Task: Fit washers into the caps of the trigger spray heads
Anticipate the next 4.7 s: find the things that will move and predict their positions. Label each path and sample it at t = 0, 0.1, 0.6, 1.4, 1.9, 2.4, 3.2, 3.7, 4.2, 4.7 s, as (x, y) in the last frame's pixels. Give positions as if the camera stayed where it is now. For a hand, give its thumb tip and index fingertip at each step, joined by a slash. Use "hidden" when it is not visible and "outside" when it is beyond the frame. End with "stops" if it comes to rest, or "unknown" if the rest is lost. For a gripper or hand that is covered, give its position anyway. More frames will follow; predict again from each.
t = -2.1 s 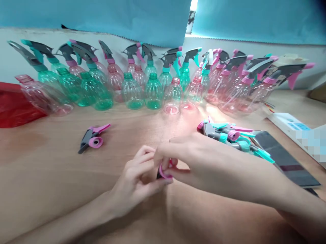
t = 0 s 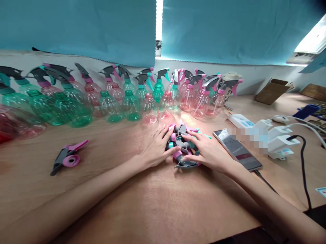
pink and grey spray head: (68, 157) (68, 157) (68, 157) (68, 157) (68, 157) (78, 159) (151, 157) (150, 154) (147, 154) (147, 155)
pile of spray heads: (185, 145) (185, 145) (192, 147) (192, 149) (191, 154) stops
left hand: (181, 148)/(176, 127) (181, 147)/(177, 126) (184, 145)/(180, 129) (182, 154)/(177, 134) (91, 159)/(105, 149) (82, 165)/(85, 156) (161, 165)/(156, 151) (155, 160)/(151, 151) (149, 155)/(148, 155) (147, 156)/(149, 155)
right hand: (182, 158)/(182, 137) (183, 158)/(182, 136) (183, 124)/(181, 120) (178, 129)/(180, 129) (156, 141)/(161, 137) (158, 151)/(159, 146) (159, 153)/(165, 155) (153, 152)/(158, 147) (158, 155)/(156, 150) (156, 153)/(154, 150)

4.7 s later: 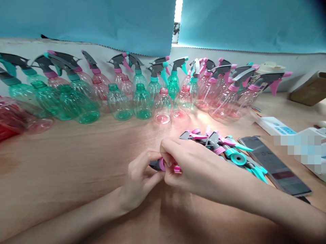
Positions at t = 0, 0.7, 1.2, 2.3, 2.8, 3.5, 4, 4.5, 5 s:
pink and grey spray head: (161, 165) (165, 165) (166, 161) (155, 151) (149, 155) (154, 164) stops
white washer: hidden hidden (183, 140) (174, 196) (173, 199) (157, 167) (155, 167) stops
left hand: (162, 167)/(165, 167) (170, 172)/(171, 160) (169, 170)/(168, 156) (158, 157)/(154, 147) (152, 161)/(148, 151) (159, 169)/(155, 160) stops
right hand: (176, 168)/(176, 167) (175, 162)/(184, 162) (189, 145)/(196, 154) (180, 190)/(178, 198) (178, 207)/(175, 199) (162, 170)/(165, 168) (165, 160)/(162, 164) (161, 166)/(154, 154) (161, 165)/(154, 150)

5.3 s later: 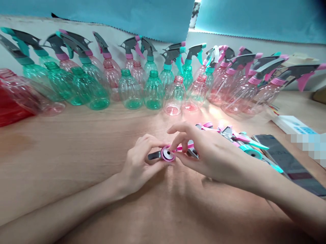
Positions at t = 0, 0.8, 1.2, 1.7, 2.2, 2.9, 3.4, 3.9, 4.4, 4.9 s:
pink and grey spray head: (167, 154) (166, 157) (168, 157) (162, 151) (188, 137) (203, 128) hidden hidden hidden hidden
pile of spray heads: (233, 146) (233, 146) (233, 146) (233, 146) (233, 146) (226, 149) (220, 143) (224, 143) (235, 145) (237, 142)
white washer: (169, 153) (168, 156) (169, 156) (165, 149) (188, 137) hidden hidden hidden hidden hidden
left hand: (173, 160)/(169, 148) (171, 162)/(169, 155) (175, 165)/(171, 152) (170, 156)/(170, 146) (192, 143)/(191, 132) (215, 152)/(214, 129) (218, 148)/(208, 120) (221, 160)/(221, 138) (216, 150)/(221, 142) (209, 147)/(218, 148)
right hand: (179, 155)/(169, 137) (173, 159)/(162, 134) (178, 160)/(167, 133) (168, 151)/(165, 133) (247, 140)/(242, 120) (230, 177)/(235, 135) (217, 164)/(221, 131) (223, 173)/(221, 139) (273, 163)/(263, 142) (285, 175)/(312, 159)

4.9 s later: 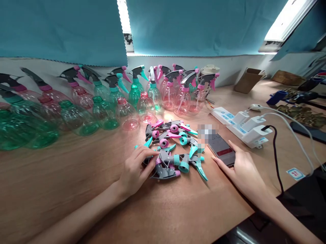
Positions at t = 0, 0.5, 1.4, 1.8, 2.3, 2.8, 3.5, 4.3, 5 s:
teal and grey spray head: (190, 161) (190, 161) (186, 166) (193, 172) (147, 197) (114, 188) (125, 191) (122, 190) (124, 185)
white washer: hidden hidden hidden (193, 171) (147, 186) (116, 179) (130, 181) (130, 181) hidden
left hand: (154, 158)/(160, 157) (156, 159)/(160, 158) (171, 171)/(177, 170) (170, 188)/(175, 182) (150, 193)/(153, 179) (122, 184)/(121, 166) (134, 187)/(132, 175) (129, 190)/(133, 179) (129, 180)/(134, 177)
right hand: (216, 159)/(230, 141) (216, 160)/(222, 146) (188, 173)/(181, 158) (196, 180)/(188, 168) (150, 199)/(152, 195) (152, 181)/(152, 178) (134, 178)/(136, 180) (136, 188)/(136, 182) (137, 186)/(134, 181)

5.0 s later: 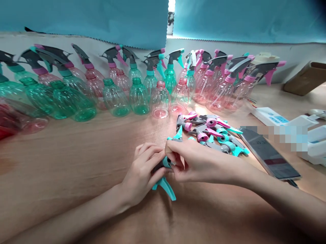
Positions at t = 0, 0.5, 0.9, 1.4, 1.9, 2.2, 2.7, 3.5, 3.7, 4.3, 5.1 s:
left hand: (168, 165)/(170, 162) (168, 165)/(171, 163) (166, 166)/(171, 160) (171, 169)/(171, 157) (171, 172)/(168, 159) (171, 172)/(169, 159) (171, 172)/(171, 159) (171, 170)/(169, 158) (171, 171)/(170, 159) (171, 171)/(170, 162) (172, 173)/(172, 162)
right hand: (178, 172)/(178, 166) (176, 167)/(176, 161) (176, 167)/(174, 166) (177, 159)/(179, 159) (172, 161)/(169, 165) (174, 159)/(169, 164) (179, 159)/(172, 156) (177, 166)/(159, 143) (179, 165)/(159, 144) (175, 166)/(158, 145) (183, 166)/(161, 147)

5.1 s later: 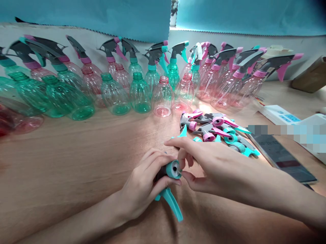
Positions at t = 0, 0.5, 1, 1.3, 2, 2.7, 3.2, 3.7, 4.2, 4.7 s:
teal and grey spray head: (170, 176) (170, 175) (170, 178) (171, 178) (169, 179) (170, 179) (171, 181) (172, 183) (170, 180) (114, 151)
white washer: (175, 169) (174, 168) (175, 170) (175, 171) (173, 173) (174, 173) (176, 175) (180, 180) (175, 174) (116, 144)
left hand: (179, 178)/(179, 166) (178, 179)/(177, 165) (179, 181)/(177, 166) (181, 182)/(178, 168) (180, 181)/(172, 167) (180, 181)/(178, 174) (183, 186)/(183, 174) (179, 186)/(180, 192) (180, 181)/(175, 167) (121, 151)/(121, 137)
right hand: (191, 170)/(167, 149) (189, 172)/(167, 142) (188, 176)/(166, 139) (185, 178)/(165, 136) (185, 174)/(180, 153) (184, 173)/(179, 175) (183, 177)/(177, 173) (185, 170)/(183, 185) (184, 170)/(175, 168) (197, 153)/(189, 136)

